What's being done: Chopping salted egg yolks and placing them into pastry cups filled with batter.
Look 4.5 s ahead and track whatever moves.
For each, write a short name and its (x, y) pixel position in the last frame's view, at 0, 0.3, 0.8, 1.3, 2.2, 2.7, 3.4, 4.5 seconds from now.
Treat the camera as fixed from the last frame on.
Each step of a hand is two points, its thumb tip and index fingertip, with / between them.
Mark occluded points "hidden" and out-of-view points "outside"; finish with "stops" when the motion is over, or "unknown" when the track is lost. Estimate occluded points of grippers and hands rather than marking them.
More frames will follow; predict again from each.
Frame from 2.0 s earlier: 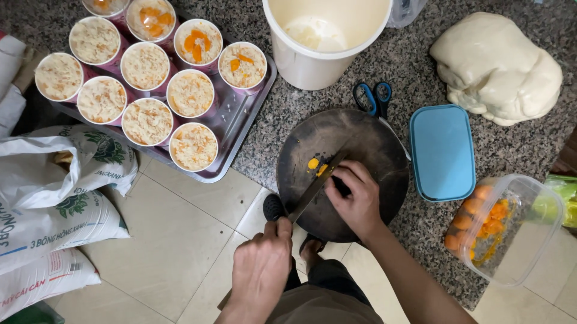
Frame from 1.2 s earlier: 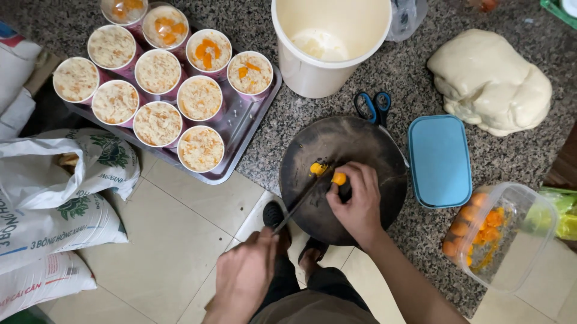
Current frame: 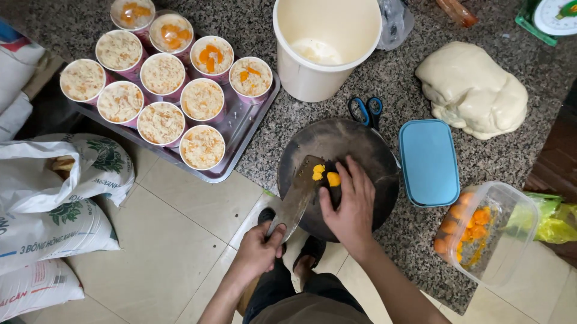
cleaver with wooden handle: (288, 214) (294, 212) (269, 192) (238, 133) (227, 150) (281, 176) (311, 200) (309, 208)
bunch of egg yolk slices: (318, 172) (323, 172) (289, 143) (250, 77) stops
left hand: (282, 229)/(285, 238) (288, 230)/(292, 236) (263, 211)/(268, 221) (237, 146)/(247, 167) (224, 173)/(231, 188) (272, 208)/(266, 214) (291, 226)/(290, 226) (295, 243)/(286, 232)
right hand: (323, 190)/(339, 165) (330, 194)/(339, 166) (310, 160)/(319, 134) (246, 113)/(249, 88) (293, 119)/(292, 102) (334, 192)/(330, 161) (329, 182)/(333, 173) (332, 183)/(335, 175)

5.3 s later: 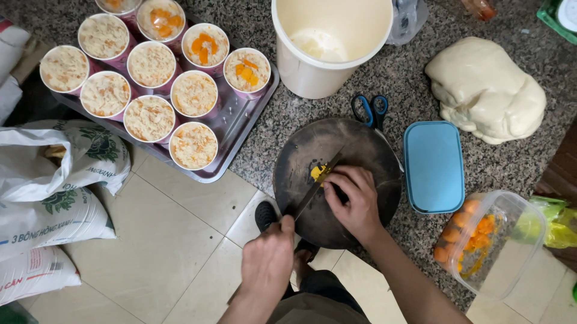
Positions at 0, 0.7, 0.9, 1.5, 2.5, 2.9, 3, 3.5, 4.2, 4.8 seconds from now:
cleaver with wooden handle: (303, 205) (301, 208) (302, 205) (302, 209) (302, 207) (284, 216) (267, 214) (261, 227) (274, 229) (262, 227)
salted egg yolk: (325, 179) (326, 179) (325, 179) (327, 180) (329, 183) (340, 181) stops
bunch of egg yolk slices: (316, 172) (316, 172) (316, 172) (316, 172) (316, 172) (316, 172) (316, 172) (305, 187) (304, 189) (283, 180)
left hand: (279, 244)/(279, 228) (292, 245)/(276, 235) (281, 241)/(278, 230) (296, 248)/(277, 237) (278, 237)/(279, 231) (263, 245)/(257, 247) (252, 244)/(247, 255) (254, 251)/(260, 258) (266, 251)/(271, 258) (255, 251)/(260, 260)
right hand: (326, 185)/(327, 178) (328, 186)/(331, 178) (327, 186)/(328, 179) (328, 189)/(333, 180) (325, 190)/(332, 179) (335, 187)/(342, 168) (335, 187)/(338, 160) (314, 207)/(316, 176) (304, 209)/(321, 184) (309, 190)/(318, 162)

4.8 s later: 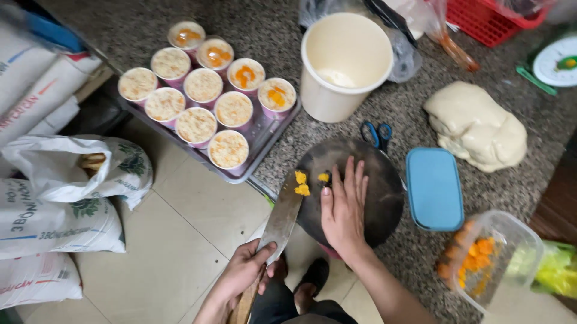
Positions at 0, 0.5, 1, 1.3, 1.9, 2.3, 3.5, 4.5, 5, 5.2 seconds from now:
cleaver with wooden handle: (279, 227) (223, 152) (207, 151) (239, 166) (283, 205) (295, 213) (216, 155) (200, 152) (201, 139) (215, 134)
bunch of egg yolk slices: (301, 184) (235, 104) (243, 104) (233, 105) (233, 105) (233, 105) hidden (233, 103) stops
left hand: (272, 248)/(276, 257) (220, 166)/(228, 173) (201, 168)/(205, 181) (231, 188)/(234, 201) (272, 221)/(275, 234) (285, 230)/(288, 237) (213, 169)/(219, 182) (194, 171)/(200, 185) (195, 160)/(202, 174) (204, 157)/(206, 163)
right hand: (325, 191)/(333, 168) (219, 136)/(223, 112) (233, 127)/(245, 104) (278, 137)/(285, 117) (318, 214)/(342, 192) (313, 209)/(341, 189) (215, 143)/(222, 113) (215, 129)/(227, 99) (253, 104)/(253, 107) (259, 119)/(236, 83)

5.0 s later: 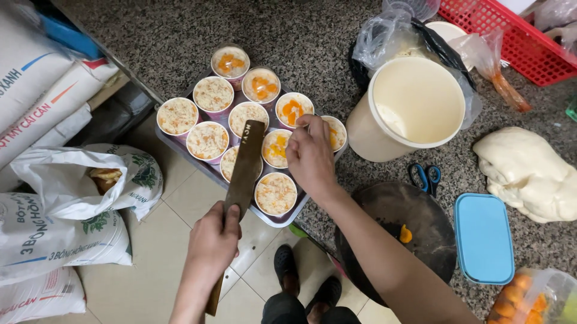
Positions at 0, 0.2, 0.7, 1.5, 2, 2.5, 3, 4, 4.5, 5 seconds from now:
cleaver with wooden handle: (241, 184) (255, 180) (228, 184) (346, 249) (348, 256) (358, 253) (361, 262) (362, 264) (362, 256) (363, 265)
salted egg yolk: (406, 234) (406, 234) (406, 234) (406, 234) (395, 244) (397, 241) (395, 239) (395, 239) (391, 236) (388, 237)
left hand: (235, 209)/(240, 224) (244, 207)/(243, 210) (223, 210)/(230, 230) (336, 288)/(331, 290) (341, 293)/(334, 292) (343, 281)/(340, 278) (351, 295)/(345, 285) (357, 302)/(341, 293) (342, 286)/(343, 278) (346, 300)/(341, 293)
right hand: (295, 146)/(296, 150) (300, 162)/(281, 125) (295, 149)/(302, 157) (396, 254)/(404, 224) (373, 246)/(387, 228) (381, 245)/(386, 238) stops

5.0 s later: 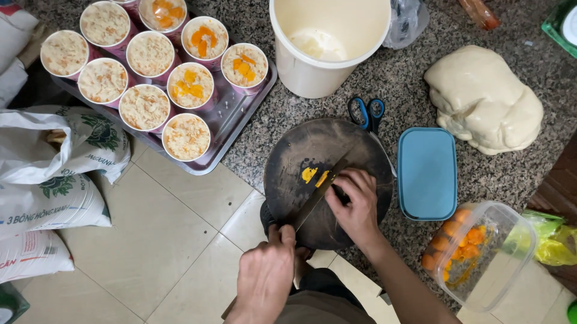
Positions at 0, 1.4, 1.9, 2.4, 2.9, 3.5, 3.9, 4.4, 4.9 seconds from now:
left hand: (286, 246)/(279, 239) (280, 246)/(279, 239) (282, 238)/(282, 228) (287, 245)/(280, 237) (290, 246)/(280, 236) (284, 241)/(285, 232) (284, 245)/(283, 231) (285, 239)/(285, 229) (288, 241)/(286, 228)

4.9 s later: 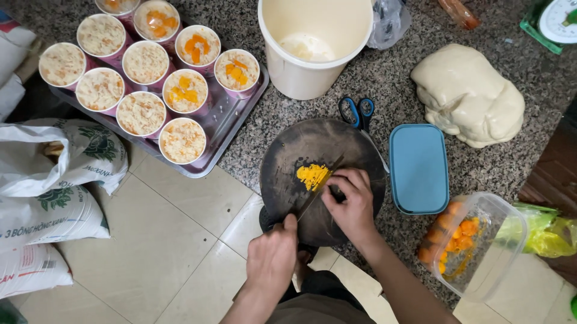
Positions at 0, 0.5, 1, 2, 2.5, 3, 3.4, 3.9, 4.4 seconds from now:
cleaver with wooden handle: (307, 204) (284, 199) (284, 232) (250, 230) (170, 190) (173, 187) (154, 188) (228, 206) (267, 227)
bunch of egg yolk slivers: hidden hidden hidden (268, 176) (191, 134) (199, 134) (199, 139) (186, 140) (186, 140)
left hand: (286, 239)/(284, 227) (269, 234)/(264, 229) (278, 256)/(285, 263) (242, 255)/(249, 267) (166, 212)/(175, 225) (163, 211)/(168, 222) (148, 213)/(153, 233) (218, 231)/(221, 245) (259, 244)/(258, 259)
right hand: (327, 191)/(328, 183) (333, 189)/(333, 163) (325, 204)/(330, 179) (318, 173)/(308, 159) (210, 148)/(201, 132) (201, 160)/(189, 136) (200, 156)/(203, 136) (327, 173)/(325, 158) (326, 187)/(322, 168)

